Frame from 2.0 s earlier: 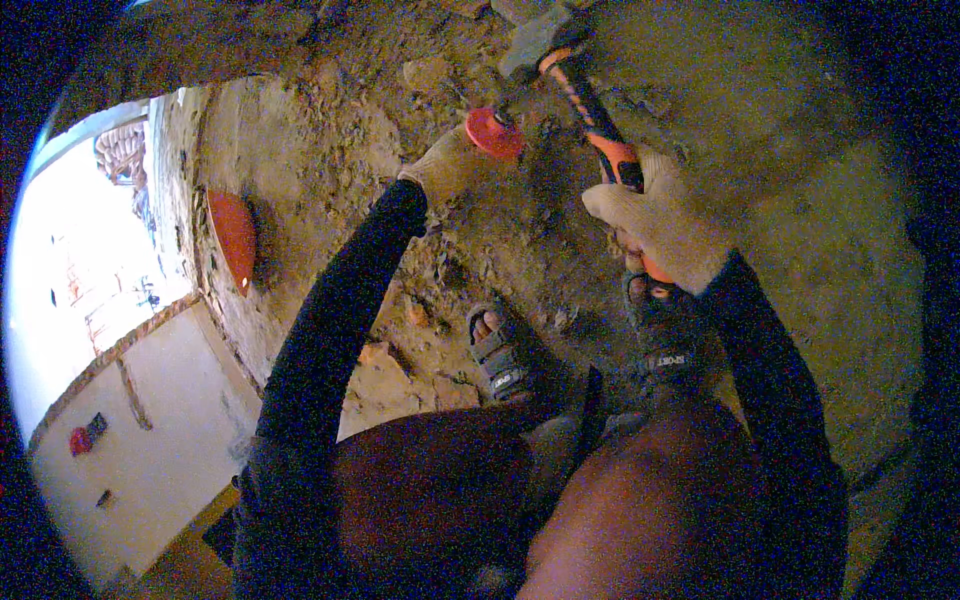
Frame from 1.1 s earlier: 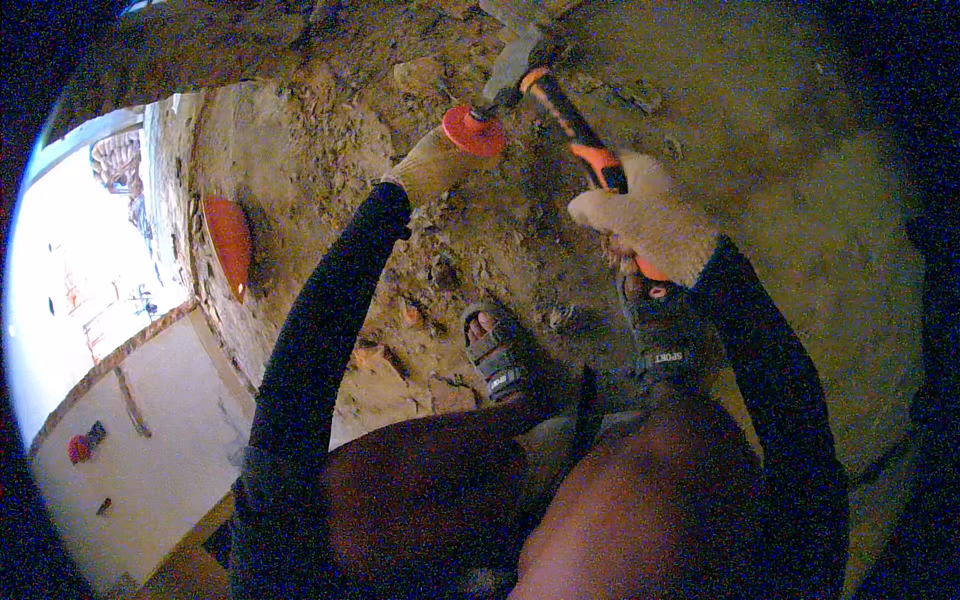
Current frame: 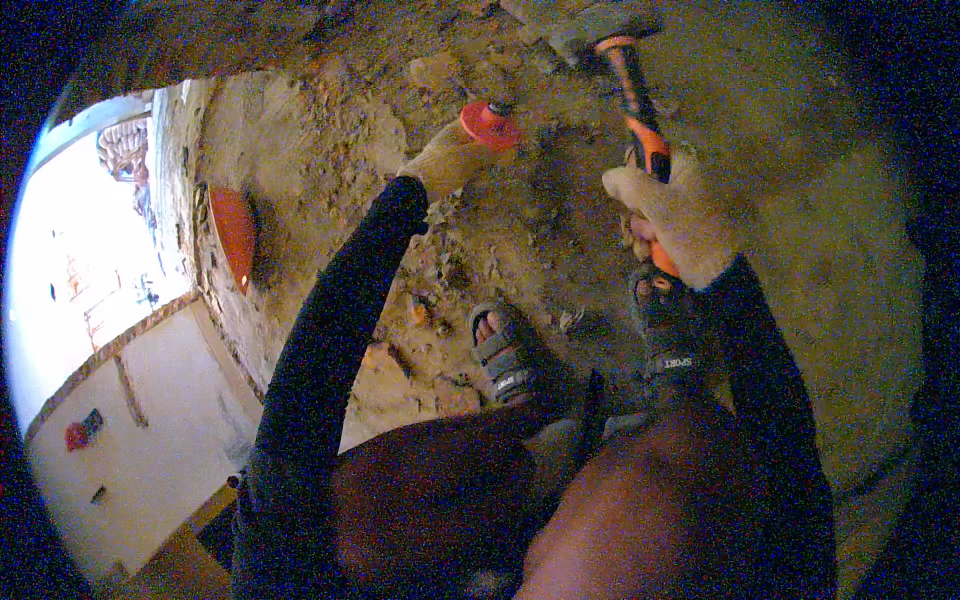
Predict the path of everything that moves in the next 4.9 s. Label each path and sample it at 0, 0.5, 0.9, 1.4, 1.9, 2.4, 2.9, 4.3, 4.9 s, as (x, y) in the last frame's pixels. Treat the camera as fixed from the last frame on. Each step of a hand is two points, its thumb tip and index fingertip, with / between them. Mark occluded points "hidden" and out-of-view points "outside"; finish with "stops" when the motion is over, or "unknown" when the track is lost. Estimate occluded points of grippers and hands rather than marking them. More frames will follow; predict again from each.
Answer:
chisel with red hand guard: (489, 127) (443, 122) (415, 129) (374, 154) (392, 162) (425, 176) (416, 186) (420, 181) (423, 188)
club hammer with black and orange handle: (638, 108) (611, 171) (618, 227) (619, 227) (603, 212) (480, 146) (472, 162) (445, 112) (488, 166)
left hand: (507, 138)/(507, 136) (463, 132)/(462, 118) (437, 136)/(437, 125) (410, 142)/(400, 144) (411, 142)/(409, 135) (441, 155)/(437, 145) (438, 161)/(425, 153) (426, 165)/(422, 160) (431, 159)/(429, 148)
right hand: (608, 190)/(627, 191) (601, 251)/(614, 234) (610, 291)/(614, 266) (611, 287)/(632, 284) (599, 281)/(609, 266) (540, 213)/(544, 177) (534, 229)/(536, 190) (540, 211)/(540, 172) (556, 227)/(558, 198)

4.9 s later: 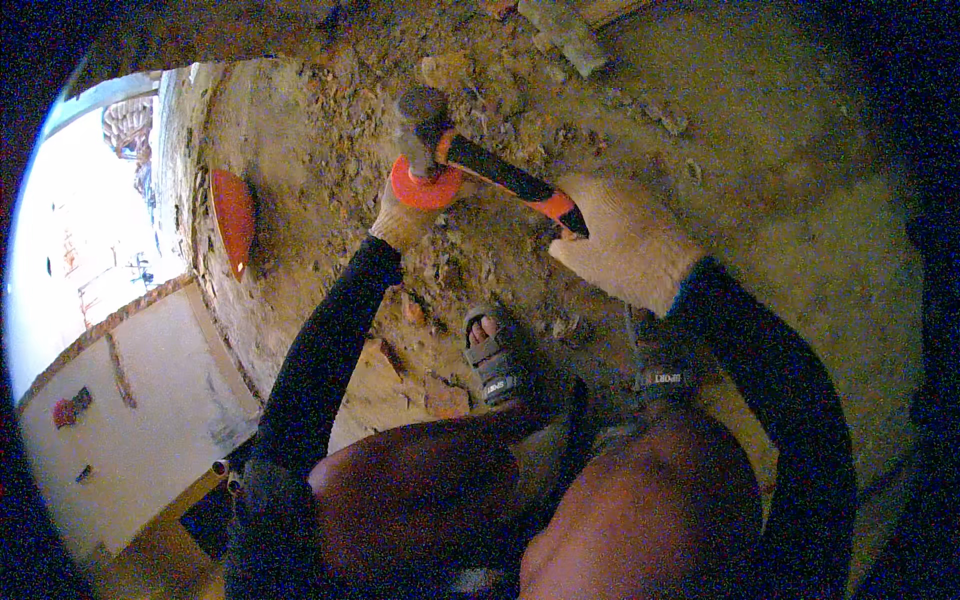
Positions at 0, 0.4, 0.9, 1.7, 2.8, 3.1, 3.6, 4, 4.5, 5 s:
chisel with red hand guard: (426, 186) (370, 178) (370, 183) (331, 169) (377, 159) (383, 176) (398, 183) (398, 172) (408, 153) (415, 148)
club hammer with black and orange handle: (495, 169) (613, 255) (648, 263) (664, 261) (653, 266) (652, 267) (660, 267) (479, 144) (344, 183) (324, 191)
left hand: (437, 157)/(435, 146) (396, 169)/(390, 171) (387, 174)/(385, 171) (328, 154)/(328, 149) (394, 159)/(394, 146) (399, 170)/(381, 168) (424, 175)/(415, 169) (423, 170)/(400, 159) (416, 155)/(408, 141) (428, 155)/(420, 142)
right hand: (559, 236)/(563, 206) (621, 321)/(634, 298) (647, 325)/(663, 318) (659, 321)/(670, 313) (651, 320)/(661, 313) (650, 321)/(660, 315) (656, 315)/(669, 313) (529, 238)/(542, 207) (387, 225)/(398, 193) (367, 233)/(381, 203)

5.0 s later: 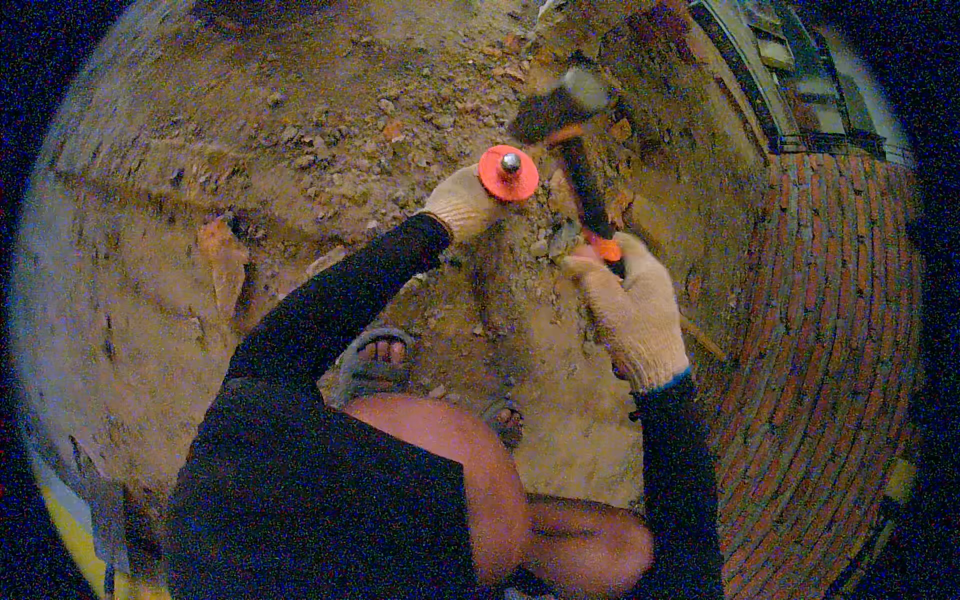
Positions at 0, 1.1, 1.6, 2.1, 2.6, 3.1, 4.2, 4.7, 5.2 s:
chisel with red hand guard: (509, 174) (505, 175) (482, 170) (492, 177) (523, 189) (509, 216) (448, 195) (473, 168) (472, 176)
club hammer with black and orange handle: (582, 183) (637, 157) (601, 179) (592, 202) (597, 224) (566, 247) (533, 385) stops
left hand: (514, 195)/(511, 174) (503, 194)/(505, 174) (496, 186)/(496, 163) (503, 195)/(502, 169) (520, 200)/(506, 192) (517, 224)/(507, 207) (451, 158)/(447, 164) (484, 171)/(478, 140) (496, 200)/(494, 174)
right hand: (574, 260)/(595, 260) (606, 257)/(617, 254) (585, 271)/(598, 272) (588, 272)/(601, 273) (588, 287)/(606, 288) (569, 298)/(588, 292) (513, 418)/(515, 423) stops

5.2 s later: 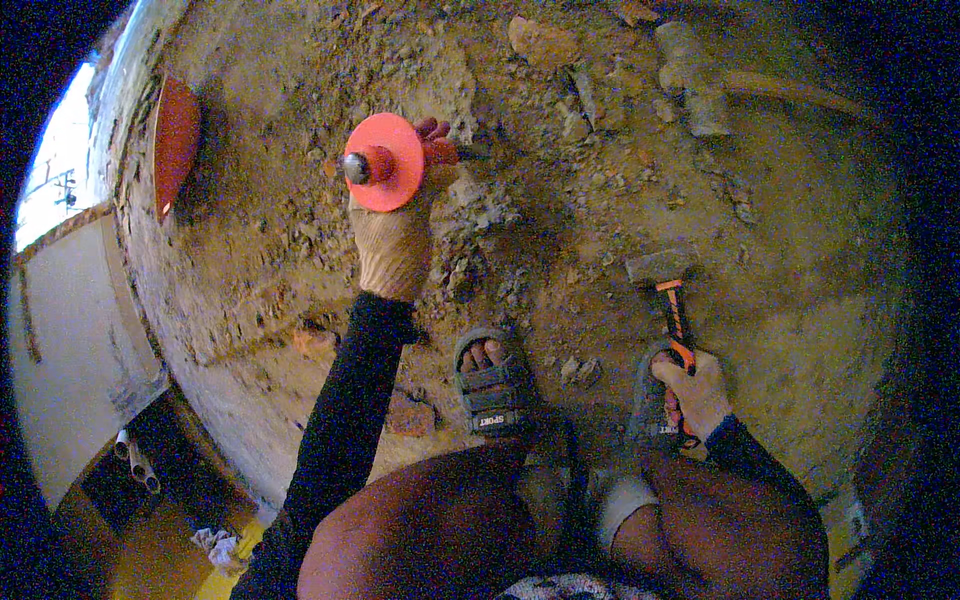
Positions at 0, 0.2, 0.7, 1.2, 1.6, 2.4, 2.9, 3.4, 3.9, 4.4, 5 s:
chisel with red hand guard: (393, 159) (434, 165) (428, 114) (540, 105) (521, 94) (534, 107) (525, 110) (533, 114) (518, 113) (501, 116) (496, 122)
club hammer with black and orange handle: (675, 313) (674, 314) (676, 312) (689, 286) (664, 128) (786, 119) (808, 121) (775, 131) (724, 127) (686, 125) (707, 113)
left hand: (440, 157)/(423, 128) (463, 176)/(457, 153) (456, 131)/(443, 107) (546, 130)/(541, 91) (526, 124)/(523, 85) (540, 130)/(531, 95) (531, 136)/(528, 95) (533, 133)/(533, 98) (509, 126)/(516, 98) (494, 136)/(502, 108) (495, 142)/(496, 109)
right hand: (658, 369)/(662, 375) (656, 367)/(662, 374) (659, 365)/(667, 375) (674, 339)/(683, 350) (651, 207)/(671, 195) (728, 227)/(740, 235) (738, 221)/(745, 212) (713, 251)/(722, 242) (691, 240)/(707, 243) (675, 243)/(694, 233) (687, 231)/(700, 208)

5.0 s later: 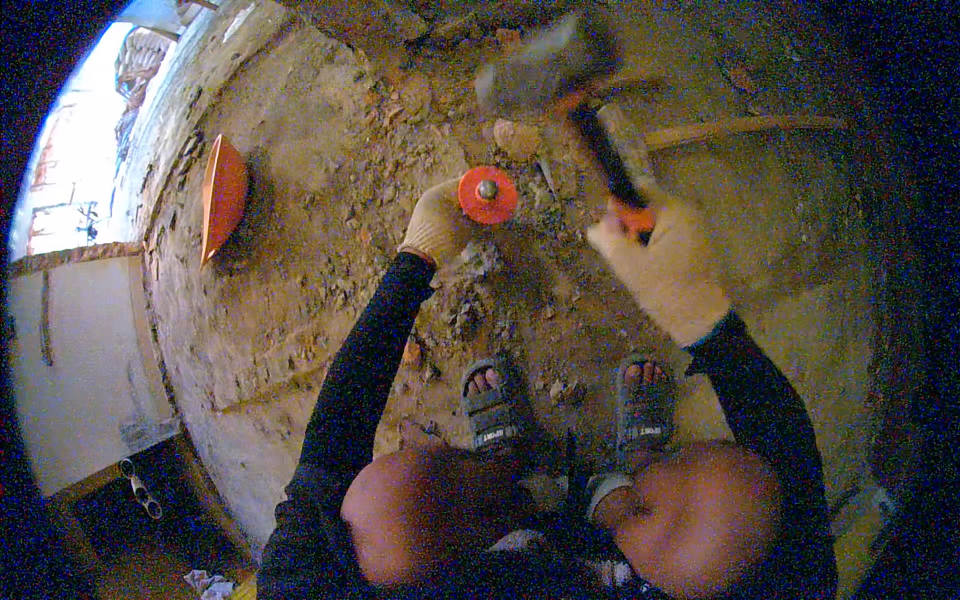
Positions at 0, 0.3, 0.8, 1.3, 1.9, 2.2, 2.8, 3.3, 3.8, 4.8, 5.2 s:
chisel with red hand guard: (487, 196) (483, 202) (477, 201) (426, 241) (410, 271) (408, 264) (404, 245) (429, 221) (535, 208) (461, 155) (467, 160)
club hammer with black and orange handle: (603, 154) (552, 214) (556, 177) (621, 265) (644, 324) (647, 322) (648, 326) (646, 326) (647, 327) (640, 321) (636, 321)
left hand: (487, 211)/(487, 187) (490, 209)/(492, 188) (481, 207)/(481, 194) (428, 239)/(422, 226) (404, 253)/(394, 255) (406, 244)/(396, 246) (397, 228)/(391, 224) (441, 221)/(419, 201) (531, 214)/(531, 188) (478, 165)/(471, 147) (485, 172)/(471, 153)
right hand: (603, 229)/(615, 218) (581, 253)/(596, 238) (572, 227)/(583, 214) (629, 317)/(640, 309) (635, 364)/(647, 370) (636, 364)/(649, 373) (637, 367)/(649, 375) (635, 365)/(643, 374) (635, 366)/(644, 376) (630, 366)/(639, 374) (629, 364)/(636, 372)

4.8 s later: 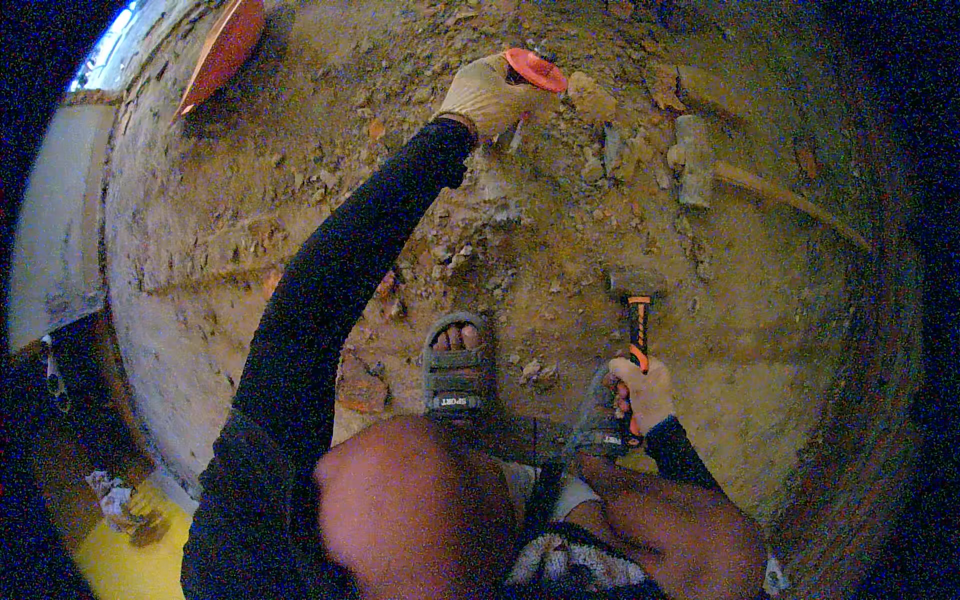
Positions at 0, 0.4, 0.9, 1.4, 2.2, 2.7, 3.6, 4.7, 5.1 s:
chisel with red hand guard: (530, 81) (537, 89) (503, 79) (526, 110) (526, 128) (458, 101) (472, 147) (498, 234) (491, 232)
club hammer with black and orange handle: (639, 322) (636, 322) (626, 301) (631, 293) (689, 199) (630, 295) (614, 341) (575, 348) (561, 304)
left hand: (546, 99)/(543, 78) (554, 110)/(544, 84) (514, 107)/(504, 73) (530, 121)/(521, 88) (529, 135)/(516, 104) (476, 115)/(464, 88) (486, 157)/(468, 123) (505, 246)/(513, 204) (497, 244)/(503, 203)
right hand: (615, 364)/(621, 375) (617, 362)/(620, 373) (604, 345)/(612, 351) (616, 343)/(627, 340) (641, 234)/(659, 230) (614, 347)/(627, 347) (604, 376)/(617, 377) (576, 347)/(584, 324) (563, 317)/(569, 296)

